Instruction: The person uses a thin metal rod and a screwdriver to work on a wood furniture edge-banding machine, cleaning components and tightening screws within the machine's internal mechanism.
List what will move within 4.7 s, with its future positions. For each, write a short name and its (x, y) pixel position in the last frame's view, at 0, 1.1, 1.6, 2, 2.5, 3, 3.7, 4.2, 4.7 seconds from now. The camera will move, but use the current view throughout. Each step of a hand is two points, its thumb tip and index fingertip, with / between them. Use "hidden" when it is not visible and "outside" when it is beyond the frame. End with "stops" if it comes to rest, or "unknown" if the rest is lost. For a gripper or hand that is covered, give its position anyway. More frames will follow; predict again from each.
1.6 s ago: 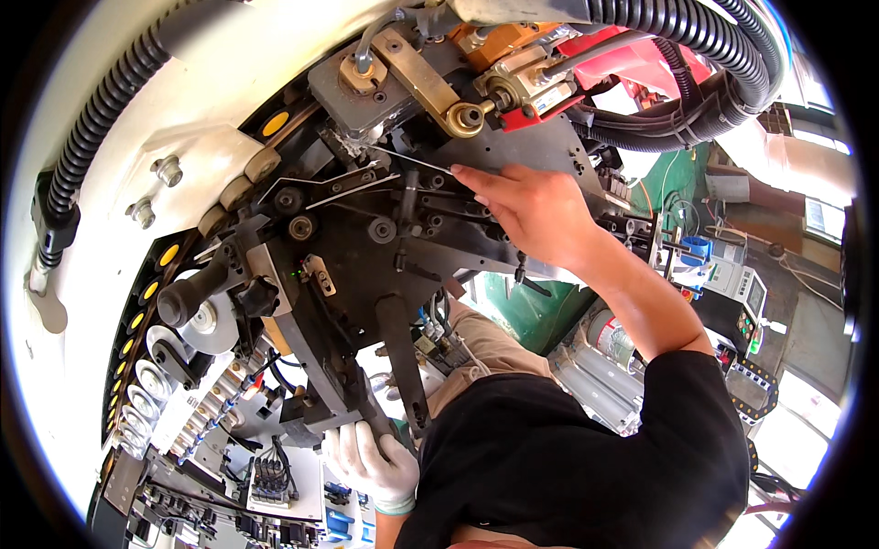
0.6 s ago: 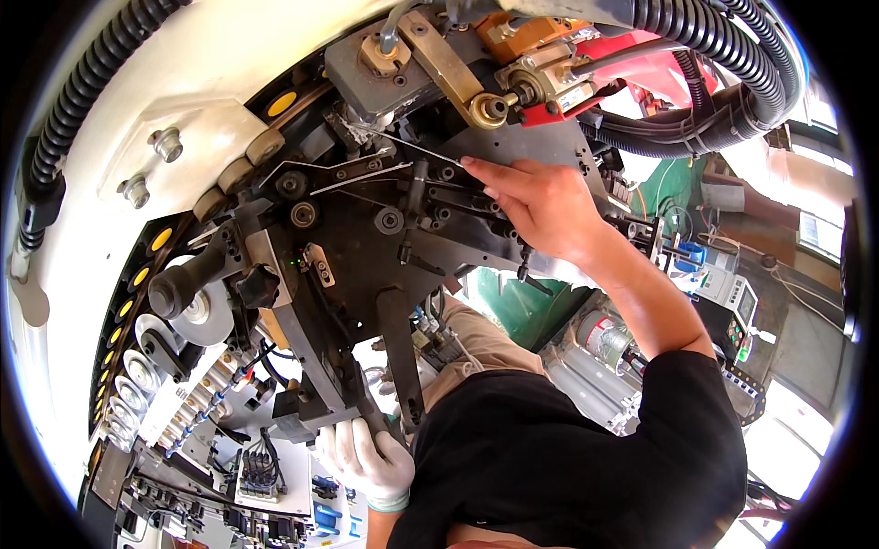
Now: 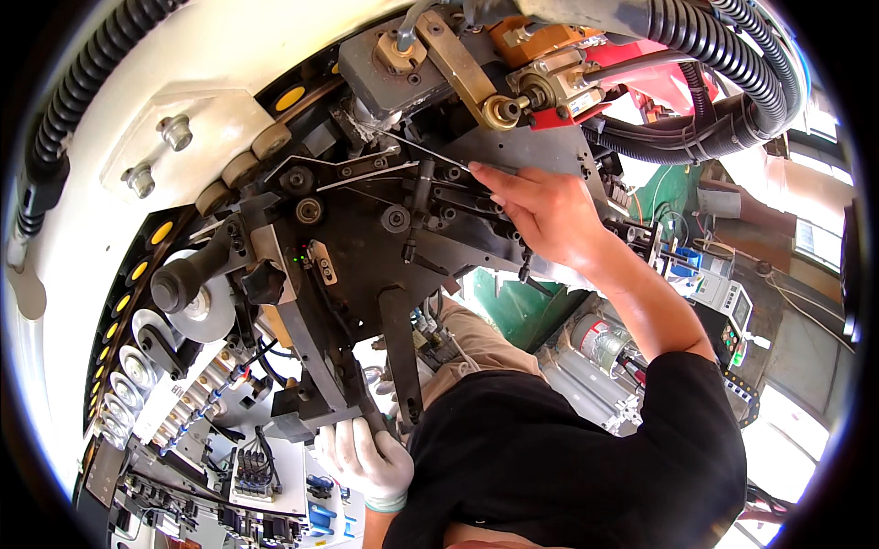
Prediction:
right hand: (505, 202)/(476, 170) (510, 202)/(476, 166) (515, 205)/(479, 173) (527, 211)/(497, 178) (504, 209)/(471, 174) (520, 221)/(479, 179) (504, 206)/(473, 174) (516, 213)/(475, 176) (527, 216)/(481, 179)

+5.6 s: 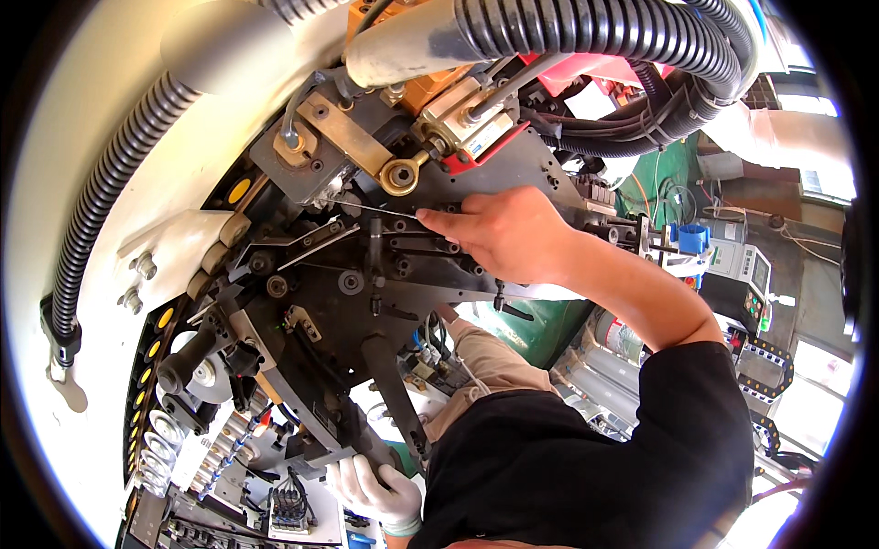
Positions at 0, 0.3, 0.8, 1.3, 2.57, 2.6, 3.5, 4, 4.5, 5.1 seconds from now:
right hand: (467, 240)/(426, 218) (478, 246)/(432, 220) (478, 245)/(434, 218) (468, 247)/(425, 221) (480, 249)/(436, 220) (480, 248)/(436, 221) (494, 251)/(444, 222) (476, 243)/(432, 217) (477, 247)/(431, 220) (483, 243)/(435, 218)

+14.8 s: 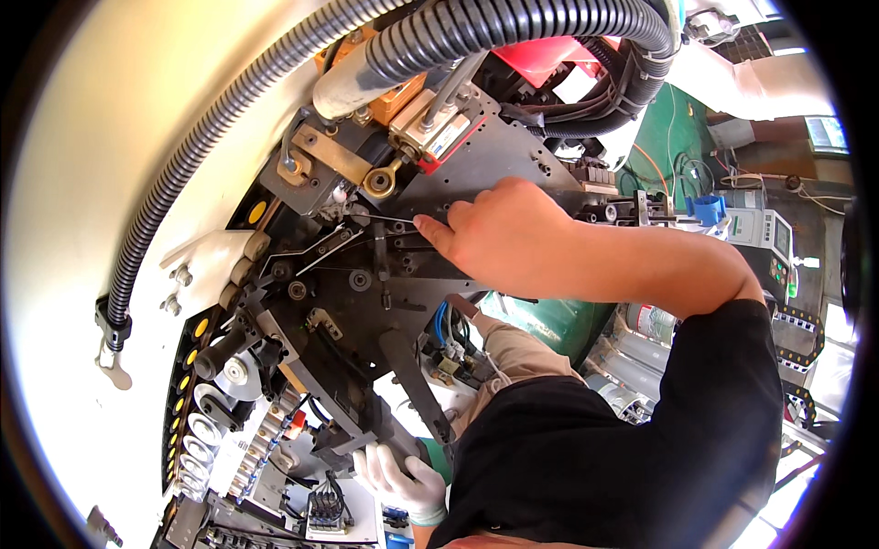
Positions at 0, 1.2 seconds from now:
thin metal rod: (385, 217) (415, 225)
right hand: (477, 250)/(433, 217) (464, 237)/(439, 229)

